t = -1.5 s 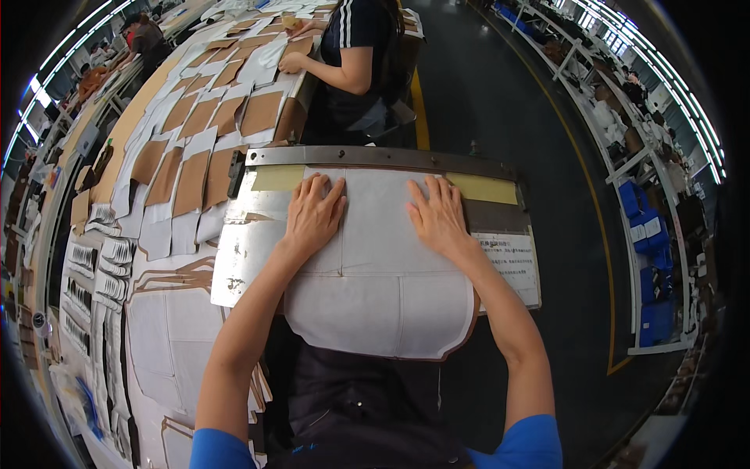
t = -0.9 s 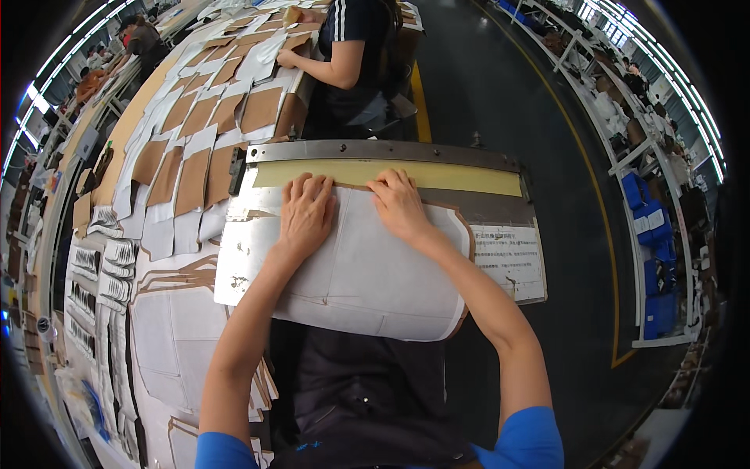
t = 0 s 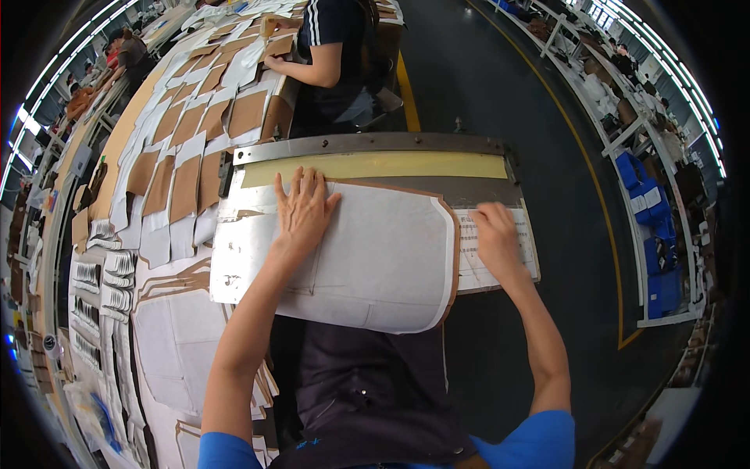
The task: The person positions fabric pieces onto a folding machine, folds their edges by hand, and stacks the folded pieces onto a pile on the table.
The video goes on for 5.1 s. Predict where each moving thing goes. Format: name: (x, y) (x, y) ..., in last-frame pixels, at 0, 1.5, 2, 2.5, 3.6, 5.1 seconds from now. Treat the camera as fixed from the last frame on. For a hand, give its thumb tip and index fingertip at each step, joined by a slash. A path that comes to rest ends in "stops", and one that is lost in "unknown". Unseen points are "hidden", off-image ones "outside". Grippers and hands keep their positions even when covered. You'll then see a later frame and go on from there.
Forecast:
white fabric panel with brown edges: (366, 258) (374, 242) (376, 245) (373, 247) (377, 247) (358, 261)
left hand: (334, 196)/(319, 173) (363, 200)/(359, 172) (353, 185)/(343, 161) (354, 174)/(350, 153) (358, 172)/(354, 151) (335, 216)/(336, 198)
right hand: (478, 225)/(473, 215) (387, 210)/(395, 178) (374, 196)/(378, 166) (361, 175)/(367, 153) (409, 183)/(412, 159) (397, 228)/(401, 212)

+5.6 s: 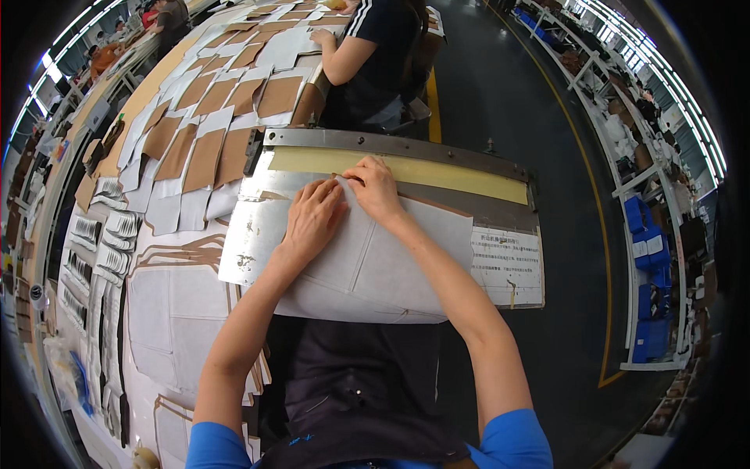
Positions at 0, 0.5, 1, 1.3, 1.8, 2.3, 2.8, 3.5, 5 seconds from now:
white fabric panel with brown edges: (369, 258) (370, 258) (368, 256) (369, 257) (368, 258) (368, 259) (369, 261) (377, 270) (177, 426)
white fabric panel with brown edges: (185, 324) (185, 324) (185, 324) (185, 324) (185, 324) (185, 324) (185, 324) (185, 324) (178, 340)
left hand: (340, 206)/(339, 187) (336, 202)/(339, 185) (324, 200)/(341, 175) (335, 202)/(347, 178) (347, 204)/(360, 180) (350, 210)/(376, 185) (338, 218)/(350, 193) (317, 330)/(312, 322) (247, 396)/(245, 384)
right hand: (349, 180)/(346, 175) (349, 188)/(339, 179) (371, 189)/(364, 186) (376, 191)/(373, 189) (382, 195)/(383, 191) (395, 203)/(386, 193) (492, 247)/(486, 231) (431, 214)/(440, 207) (224, 297)/(234, 298)

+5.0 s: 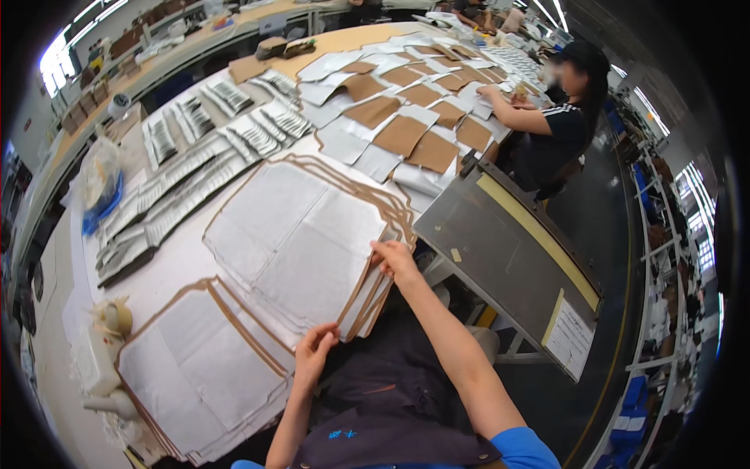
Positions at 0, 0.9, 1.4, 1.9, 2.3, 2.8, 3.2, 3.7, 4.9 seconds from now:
white fabric panel with brown edges: (295, 244) (529, 302) (517, 292) stops
left hand: (330, 334)/(333, 324) (498, 224)/(495, 219) (526, 244)/(539, 223) (528, 241)/(531, 222) (528, 235)/(530, 217) (529, 236)/(530, 217) (526, 236)/(529, 218) (526, 235)/(531, 222) (514, 256)/(522, 238)
right hand: (370, 242)/(371, 250) (512, 380)/(502, 384) (543, 266)/(554, 252) (540, 255)/(548, 242) (547, 258)/(557, 249) (541, 256)/(557, 249) (544, 261)/(554, 253) (545, 262)/(556, 255) (549, 292)/(550, 279)

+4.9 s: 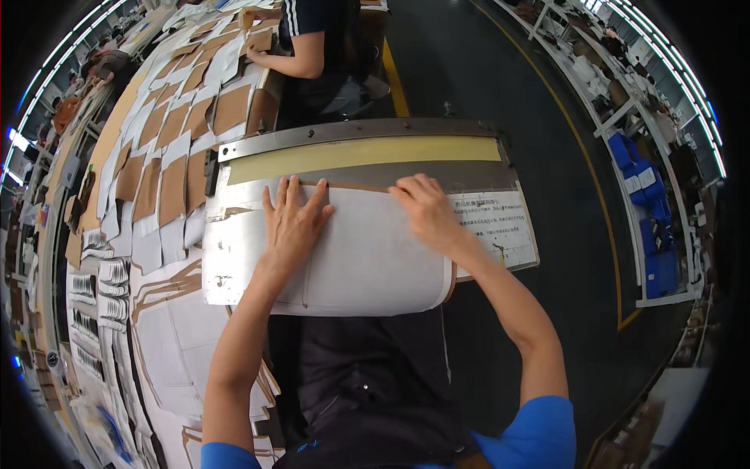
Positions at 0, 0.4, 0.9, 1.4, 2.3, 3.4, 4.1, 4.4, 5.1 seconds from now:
white fabric panel with brown edges: (357, 252) (364, 253) (444, 231) (358, 236) (367, 237) stops
left hand: (329, 210)/(322, 181) (349, 205)/(348, 181) (356, 310)/(355, 309) (385, 395)/(393, 394) (339, 170)/(327, 146) (332, 161)/(332, 142) (337, 171)/(323, 147) (338, 172)/(326, 148) (337, 177)/(336, 158)
right hand: (407, 205)/(395, 192) (440, 319)/(449, 305) (468, 125)/(458, 116) (343, 195)/(340, 170) (358, 174)/(359, 146) (385, 171)/(390, 147) (394, 168)/(394, 145) (389, 170)/(393, 144) (387, 180)/(391, 152)

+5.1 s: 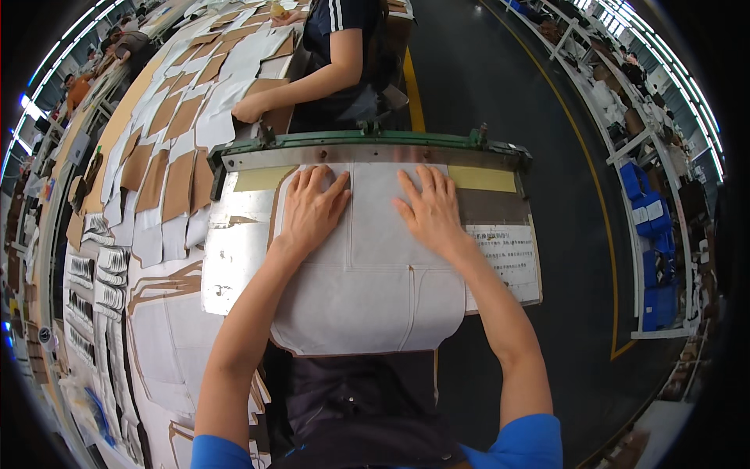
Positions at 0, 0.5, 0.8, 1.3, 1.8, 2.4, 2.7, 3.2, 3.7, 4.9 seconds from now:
white fabric panel with brown edges: (369, 263) (363, 273) (347, 279) (355, 280) (348, 279) (308, 335) outside outside (188, 457) (188, 457)
white fabric panel with brown edges: (183, 349) (183, 349) (183, 349) (183, 349) (183, 349) (183, 349) (183, 349) (183, 349) (193, 358) (355, 296)
left hand: (346, 195)/(346, 175) (344, 202)/(345, 182) (326, 227)/(328, 200) (323, 210)/(318, 189) (341, 311)/(338, 314) (294, 366)/(294, 362) outside/(183, 468) outside (211, 407)/(218, 398) (262, 291)/(260, 259)
right hand: (397, 202)/(404, 173) (399, 209)/(407, 180) (393, 235)/(393, 213) (408, 221)/(396, 202) (411, 232)/(419, 202) (397, 205)/(403, 198) (244, 342)/(245, 336) (236, 428)/(235, 427) (238, 329)/(243, 325) (482, 318)/(479, 294)

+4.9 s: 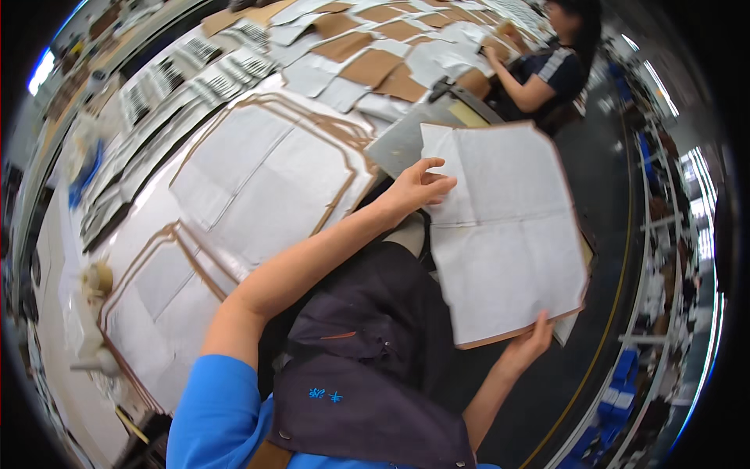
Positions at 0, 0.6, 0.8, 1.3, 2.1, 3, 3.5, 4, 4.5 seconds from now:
white fabric panel with brown edges: (506, 232) (487, 232) (488, 232) (476, 227) stops
left hand: (452, 179)/(443, 164) (495, 209)/(504, 183) (504, 202)/(511, 179) (501, 170)/(503, 149) (508, 169)/(509, 151) (497, 159)/(500, 141) (497, 162)/(502, 150) (493, 164)/(499, 153) (485, 175)/(494, 163)
right hand: (548, 312)/(549, 299) (524, 292)/(523, 286) (517, 231)/(531, 215) (521, 202)/(531, 188) (509, 177)/(525, 168) (517, 196)/(529, 183) (520, 195)/(531, 184) (518, 202)/(531, 191) (514, 216)/(530, 205)

